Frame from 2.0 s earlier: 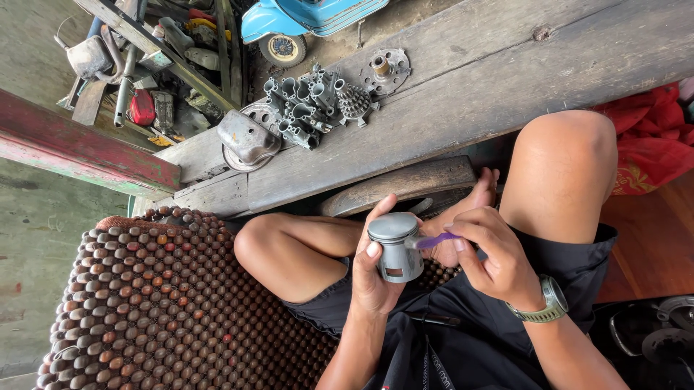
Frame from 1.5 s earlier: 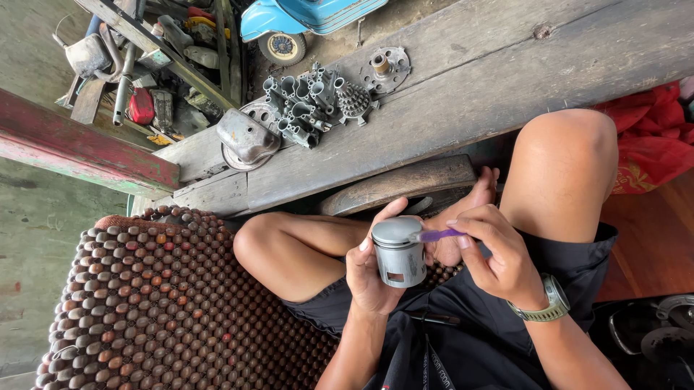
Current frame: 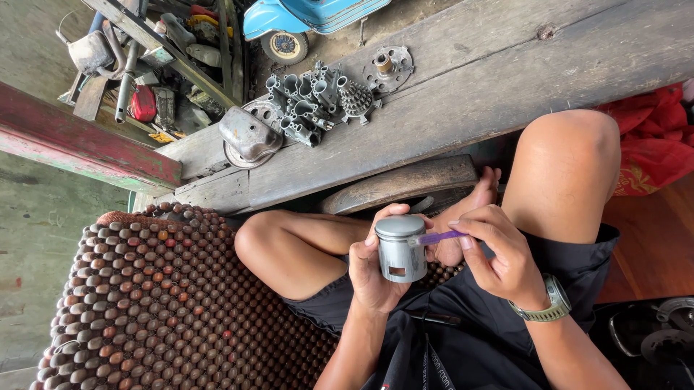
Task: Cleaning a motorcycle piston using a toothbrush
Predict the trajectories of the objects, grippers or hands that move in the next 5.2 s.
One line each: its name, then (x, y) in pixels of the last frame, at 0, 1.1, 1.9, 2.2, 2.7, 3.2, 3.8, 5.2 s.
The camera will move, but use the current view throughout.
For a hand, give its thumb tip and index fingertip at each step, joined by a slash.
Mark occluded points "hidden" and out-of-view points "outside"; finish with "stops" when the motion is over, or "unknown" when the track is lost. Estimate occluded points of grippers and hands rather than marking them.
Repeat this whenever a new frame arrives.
left hand: (374, 243)/(405, 208) (378, 238)/(394, 199) (375, 233)/(392, 193) (377, 235)/(389, 194) (370, 230)/(388, 200) (374, 235)/(387, 198) (369, 240)/(393, 200) (363, 248)/(400, 210)

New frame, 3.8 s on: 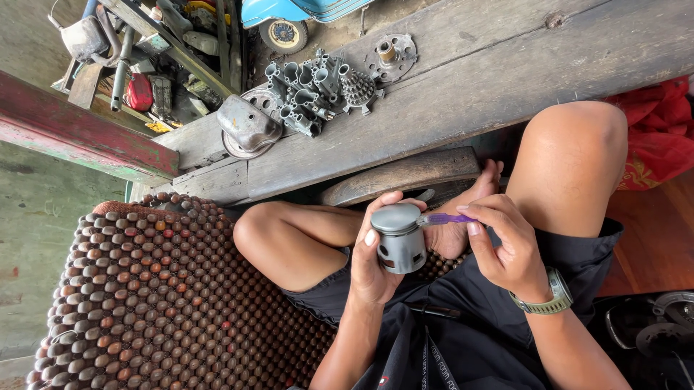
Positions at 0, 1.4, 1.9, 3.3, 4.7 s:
left hand: (371, 233)/(396, 193) (365, 241)/(403, 204) (382, 242)/(411, 197) (380, 235)/(413, 198) (378, 232)/(408, 202)

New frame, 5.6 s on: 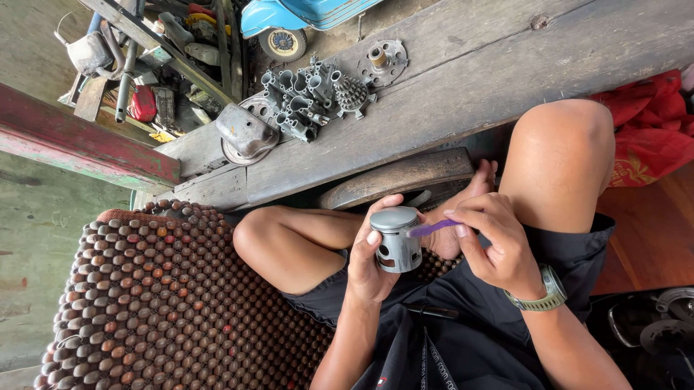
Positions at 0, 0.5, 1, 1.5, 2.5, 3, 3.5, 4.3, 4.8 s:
left hand: (375, 236)/(399, 194) (373, 238)/(392, 200) (374, 243)/(397, 204) (382, 243)/(403, 204) (384, 241)/(397, 204) (383, 245)/(398, 207) (380, 247)/(396, 207) (381, 251)/(397, 209) (383, 254)/(399, 211)
right hand: (460, 221)/(449, 214) (460, 220)/(449, 214) (465, 216)/(450, 210) (460, 218)/(448, 212) (468, 209)/(451, 201) (466, 213)/(452, 203) (462, 217)/(447, 208) (467, 213)/(452, 203) (468, 213)/(454, 205)

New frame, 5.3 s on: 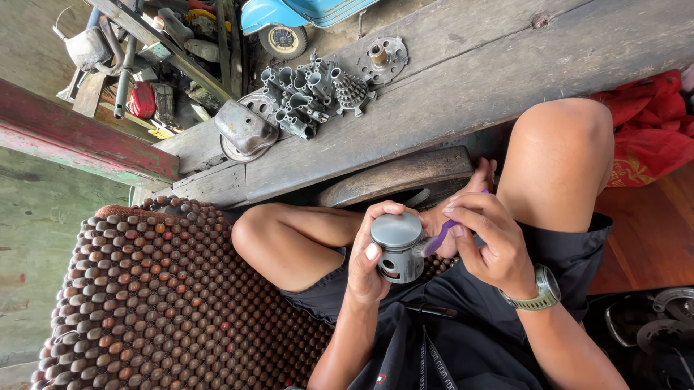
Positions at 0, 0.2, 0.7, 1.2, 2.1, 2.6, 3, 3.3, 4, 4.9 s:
silver motorcycle piston: (397, 247) (398, 248) (398, 246) (400, 245) (403, 247) (401, 245) (396, 244) (393, 247) (395, 215) (395, 123)
purple toothbrush: (448, 225) (450, 223) (450, 220) (451, 223) (453, 223) (450, 225) (453, 219) (450, 217) (453, 192) (463, 12)
left hand: (374, 250)/(398, 209) (379, 252)/(401, 209) (378, 248)/(401, 207) (379, 247)/(404, 207) (388, 253)/(405, 210) (387, 248)/(404, 207) (381, 248)/(402, 205) (379, 253)/(399, 206) (386, 216)/(399, 177) (400, 135)/(392, 93)
right hand: (458, 219)/(446, 210) (462, 216)/(449, 205) (461, 213)/(449, 201) (460, 218)/(448, 207) (464, 219)/(451, 206) (460, 219)/(448, 208) (464, 213)/(453, 201) (459, 213)/(447, 202) (469, 190)/(456, 175) (469, 14)/(457, 5)

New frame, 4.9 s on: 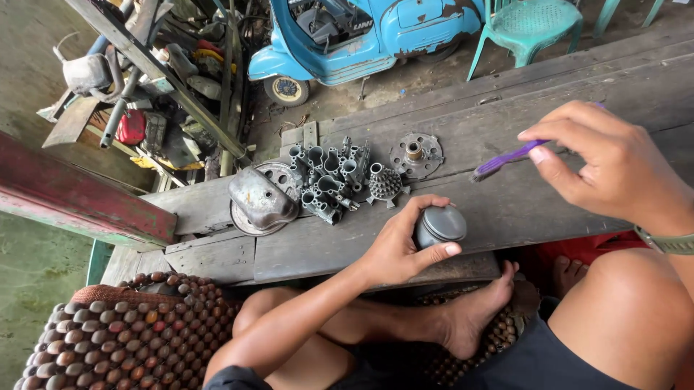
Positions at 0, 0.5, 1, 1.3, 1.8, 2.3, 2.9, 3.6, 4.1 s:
silver motorcycle piston: (440, 229) (437, 213) stops
purple toothbrush: (531, 146) (495, 145) (478, 166) (478, 170) (454, 135) (489, 139) (500, 138) (496, 146) (516, 152)
left hand: (455, 251)/(445, 203) (451, 235)/(434, 195) (375, 243)/(363, 213) (220, 233)/(213, 231) (202, 277)/(180, 303) (196, 283)/(185, 300) (208, 267)/(193, 293) (391, 262)/(380, 237) (460, 230)/(440, 186)
right hand: (539, 150)/(526, 138) (499, 147)/(491, 137) (481, 170)/(474, 157) (481, 173)/(474, 163) (453, 138)/(447, 127) (491, 137)/(490, 130) (500, 140)/(501, 130) (497, 153)/(497, 140) (519, 161)/(517, 152)

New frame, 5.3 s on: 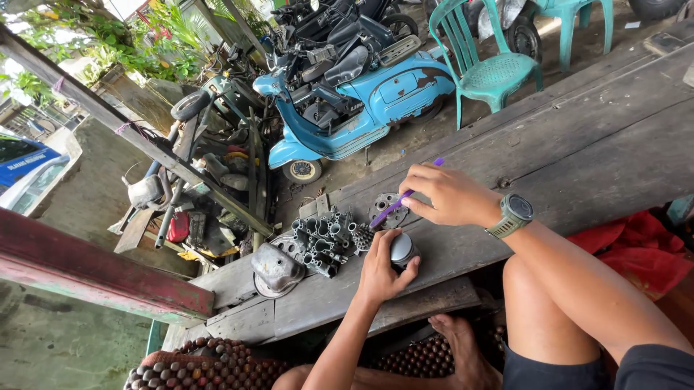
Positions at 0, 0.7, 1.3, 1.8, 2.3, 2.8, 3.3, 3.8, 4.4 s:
silver motorcycle piston: (401, 251) (402, 250) (389, 262) (392, 265) stops
purple toothbrush: (404, 196) (412, 200) (404, 223) (403, 225) (401, 228) (397, 229) (400, 225) (399, 231) (403, 227)
left hand: (418, 260)/(400, 230) (414, 259)/(392, 224) (398, 270)/(376, 238) (394, 276)/(374, 241) (396, 279)/(379, 243) stops
right hand: (407, 202)/(409, 198) (414, 205)/(415, 200) (397, 227)/(402, 222) (394, 229)/(402, 222) (390, 232)/(403, 229) (396, 236)/(398, 231) (398, 230)/(402, 226) (399, 241)/(396, 229) (402, 235)/(401, 224)

